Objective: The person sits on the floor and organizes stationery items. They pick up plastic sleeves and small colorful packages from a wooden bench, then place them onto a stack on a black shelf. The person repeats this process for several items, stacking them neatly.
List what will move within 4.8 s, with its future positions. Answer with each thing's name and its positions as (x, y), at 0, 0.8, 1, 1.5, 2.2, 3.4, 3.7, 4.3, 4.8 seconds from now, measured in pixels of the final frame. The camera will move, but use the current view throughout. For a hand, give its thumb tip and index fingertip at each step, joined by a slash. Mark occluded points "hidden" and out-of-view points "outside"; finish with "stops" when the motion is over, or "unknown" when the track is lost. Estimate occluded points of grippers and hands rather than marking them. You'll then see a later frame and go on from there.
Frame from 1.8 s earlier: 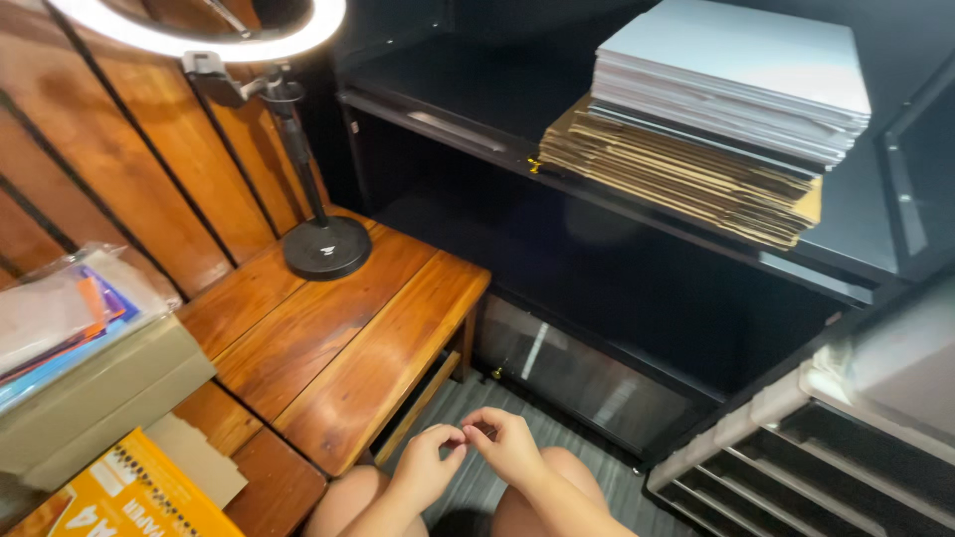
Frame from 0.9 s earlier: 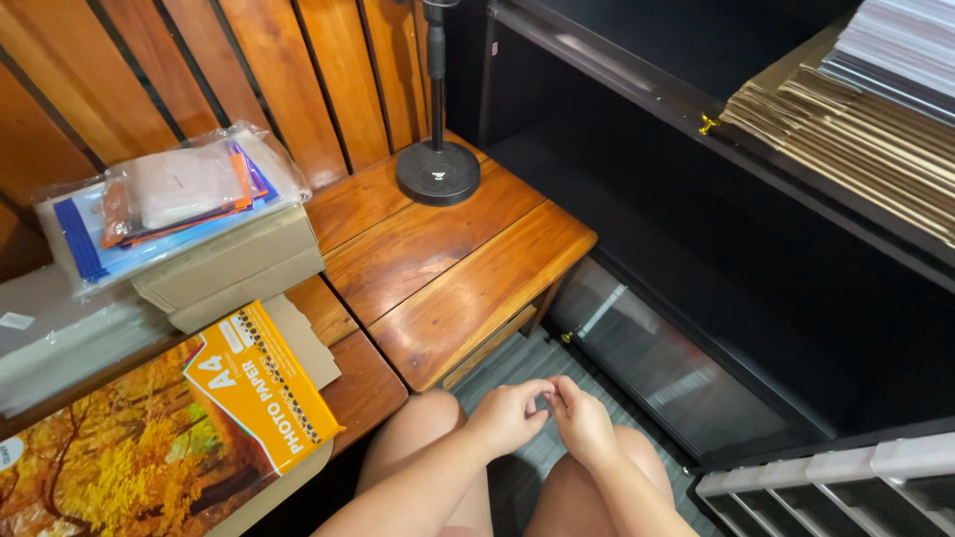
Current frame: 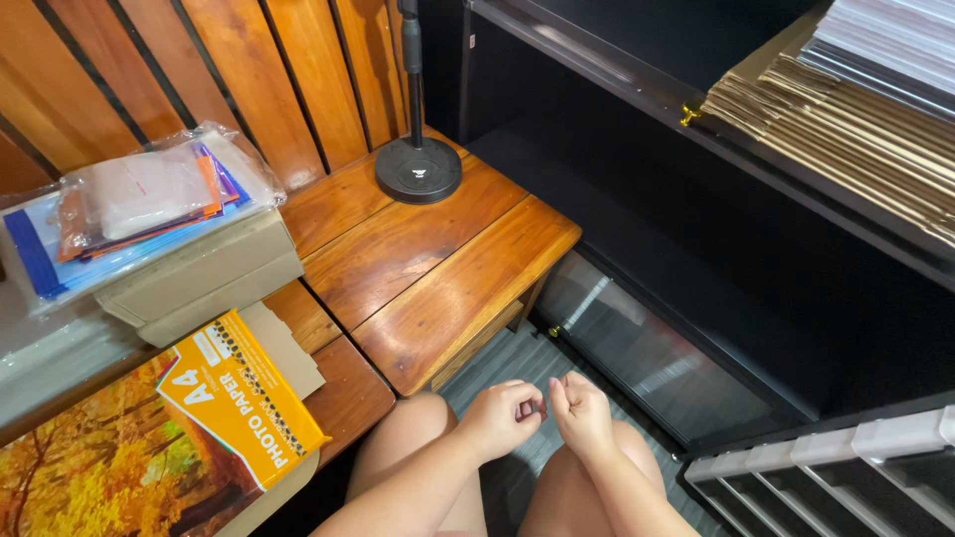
left hand: (534, 418)/(538, 418) (512, 417)/(529, 427) (514, 408)/(529, 420) (518, 370)/(511, 422) (531, 381)/(531, 397) (512, 409)/(548, 387) (509, 390)/(530, 371) (487, 428)/(518, 427) (82, 321)/(93, 309)
right hand: (553, 380)/(566, 416) (547, 386)/(541, 420) (539, 386)/(537, 387) (557, 381)/(554, 412) (561, 396)/(543, 392) (555, 400)/(537, 392) (563, 399)/(537, 364) (552, 389)/(536, 391) (414, 242)/(396, 234)

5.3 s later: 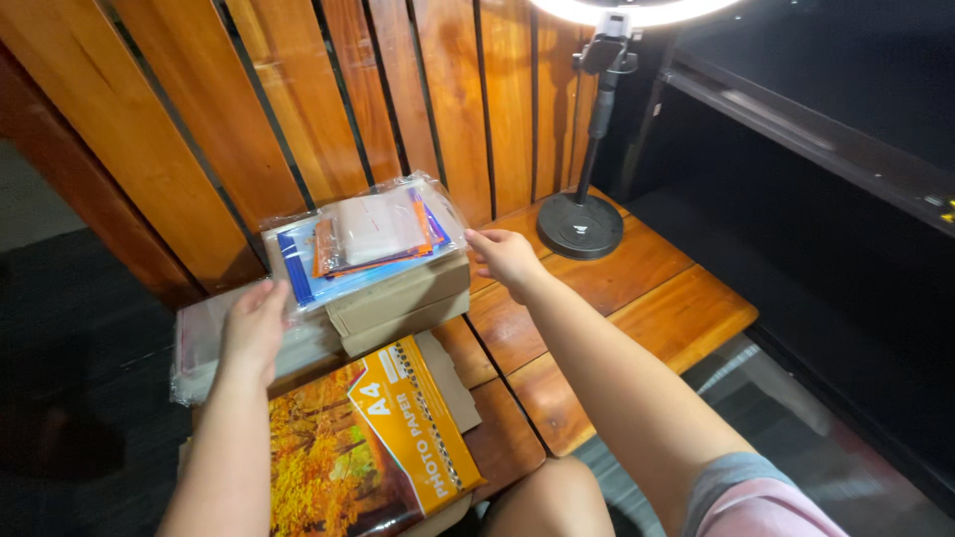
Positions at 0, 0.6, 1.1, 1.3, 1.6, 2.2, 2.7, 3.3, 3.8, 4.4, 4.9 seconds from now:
small clear pack of white plastic bags: (375, 227) (381, 234) (448, 281) (530, 324) (611, 363) (622, 374) (626, 374) (598, 318) (562, 283) stops
orange and purple Halloween bags: (373, 240) (378, 247) (447, 295) (530, 335) (609, 372) (625, 386) (626, 388) (611, 333) (576, 296) (589, 310) (589, 310)
blue plastic-wrapped packet: (358, 255) (364, 261) (429, 309) (509, 345) (589, 374) (615, 387) (617, 389) (598, 341) (566, 307) (581, 319) (581, 319)
thin pack of clear plastic sleeves: (366, 251) (370, 257) (432, 298) (510, 330) (589, 360) (604, 371) stops
left hand: (284, 278)/(265, 285) (309, 281)/(300, 279) (374, 337)/(354, 326) (449, 373)/(429, 353) (529, 390)/(501, 365) (558, 412)/(539, 360) (617, 431)/(627, 397) (590, 366)/(594, 337) (558, 329)/(555, 290) (523, 398)/(507, 384) (524, 388)/(509, 377)
right hand: (464, 230)/(473, 237) (458, 243)/(461, 243) (528, 290)/(526, 287) (607, 340)/(607, 331) (683, 396)/(682, 391) (689, 416)/(685, 411) (691, 418)/(685, 410) (688, 420)/(688, 408) (691, 422)/(698, 410) (700, 418)/(701, 419) (702, 395)/(699, 401)

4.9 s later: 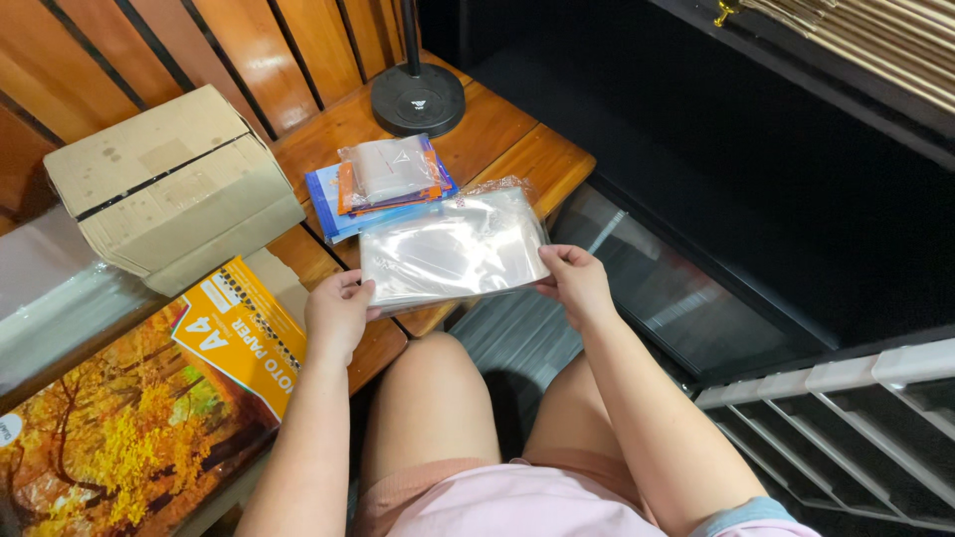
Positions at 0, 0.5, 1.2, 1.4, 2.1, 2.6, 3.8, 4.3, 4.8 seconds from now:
thin pack of clear plastic sleeves: (454, 251) (456, 258) (508, 278) (557, 244) outside outside outside outside hidden
left hand: (371, 282)/(359, 276) (376, 291)/(363, 280) (403, 311)/(397, 277) (422, 286)/(403, 217) outside outside outside (680, 80)/(672, 24) (379, 273)/(359, 259)
right hand: (541, 249)/(542, 255) (542, 269)/(547, 265) (612, 313)/(602, 292) (694, 309)/(683, 276) outside outside outside outside (663, 245)/(665, 236)

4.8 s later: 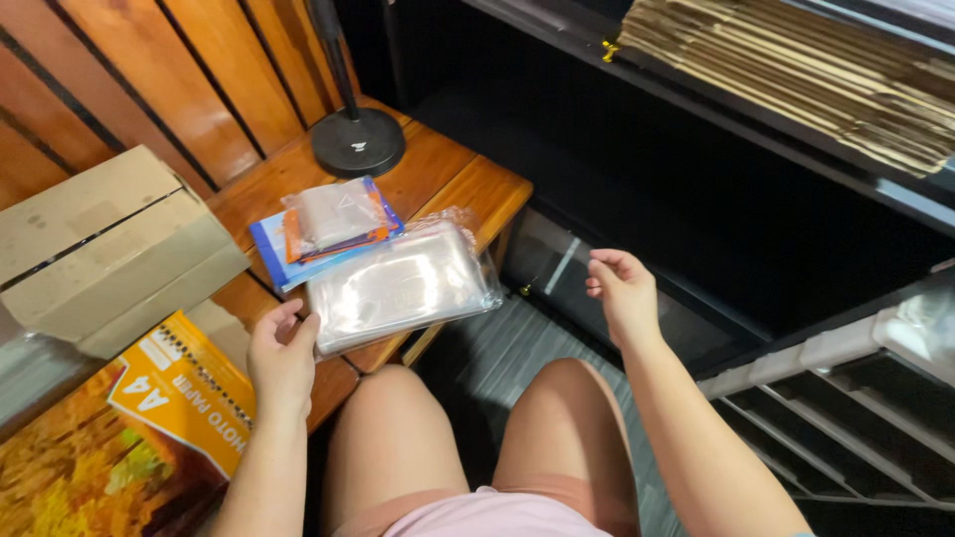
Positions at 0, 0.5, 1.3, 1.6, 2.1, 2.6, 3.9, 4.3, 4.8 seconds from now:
thick pack of clear plastic sleeves: (400, 288) (388, 286) (380, 286) (386, 289) (392, 293) (421, 300) outside outside outside
left hand: (315, 315)/(295, 304) (326, 339)/(308, 329) (328, 339)/(308, 328) (333, 340)/(312, 331) (336, 339)/(322, 335) (360, 354)/(346, 342) outside outside outside
right hand: (591, 262)/(592, 253) (486, 288)/(491, 268) (466, 285)/(473, 282) (470, 293)/(472, 291) (476, 303)/(478, 300) (513, 317)/(513, 307) outside outside outside

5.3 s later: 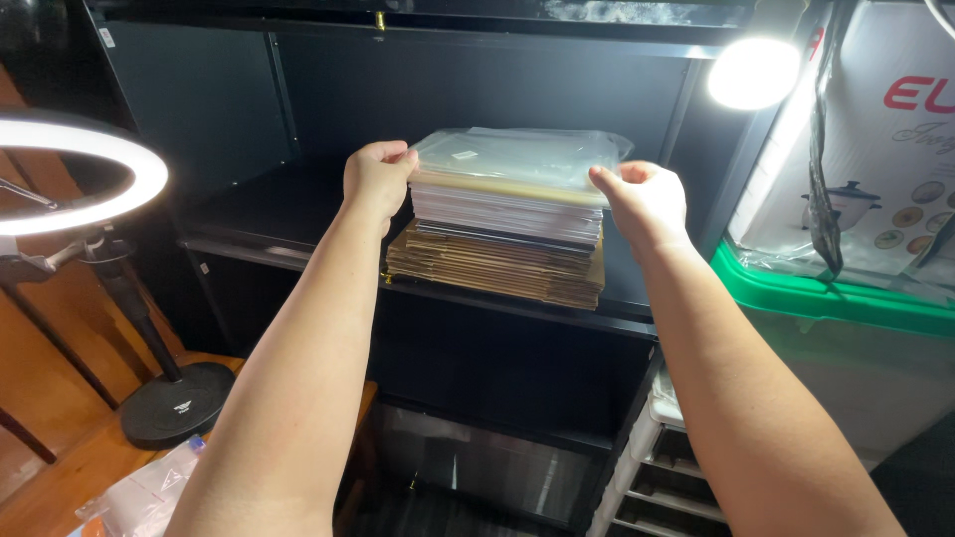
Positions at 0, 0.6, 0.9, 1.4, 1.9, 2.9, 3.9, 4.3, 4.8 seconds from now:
small clear pack of white plastic bags: (146, 495) (146, 495) (146, 495) (146, 495) (146, 495) (222, 525) outside outside (106, 531)
orange and purple Halloween bags: (94, 527) (94, 527) (94, 527) (94, 527) (94, 527) outside outside stops
left hand: (416, 155)/(403, 148) (376, 295)/(369, 280) (292, 466)/(299, 448) outside outside outside outside outside outside
right hand: (593, 169)/(611, 174) (565, 271)/(586, 252) (455, 375)/(456, 369) (337, 480)/(336, 468) (250, 516)/(259, 469) outside/(315, 500) (294, 532)/(294, 524) (262, 531)/(265, 522) outside/(314, 505)

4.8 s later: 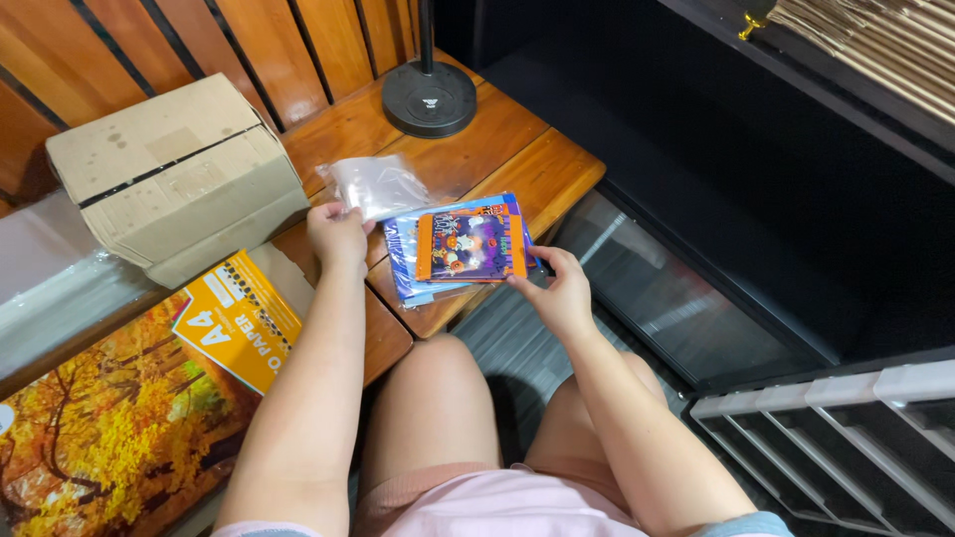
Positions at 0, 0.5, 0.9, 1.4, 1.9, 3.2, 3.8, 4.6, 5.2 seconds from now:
orange and purple Halloween bags: (470, 246) (476, 244) (483, 244) (489, 240) (489, 217) (490, 218) (490, 218) (490, 218) hidden
blue plastic-wrapped packet: (448, 257) (458, 252) (462, 254) (477, 266) (519, 286) (520, 312) (632, 326) hidden outside
left hand: (356, 210)/(340, 211) (459, 274)/(425, 234) (482, 281)/(470, 257) (485, 272)/(473, 249) (483, 251)/(470, 227) (460, 367)/(425, 314) (459, 360)/(437, 313) outside outside
right hand: (509, 279)/(530, 252) (520, 276)/(534, 249) (525, 270)/(534, 251) (525, 281)/(539, 256) (551, 306)/(564, 279) (547, 351)/(568, 309) (595, 346)/(601, 315) outside outside

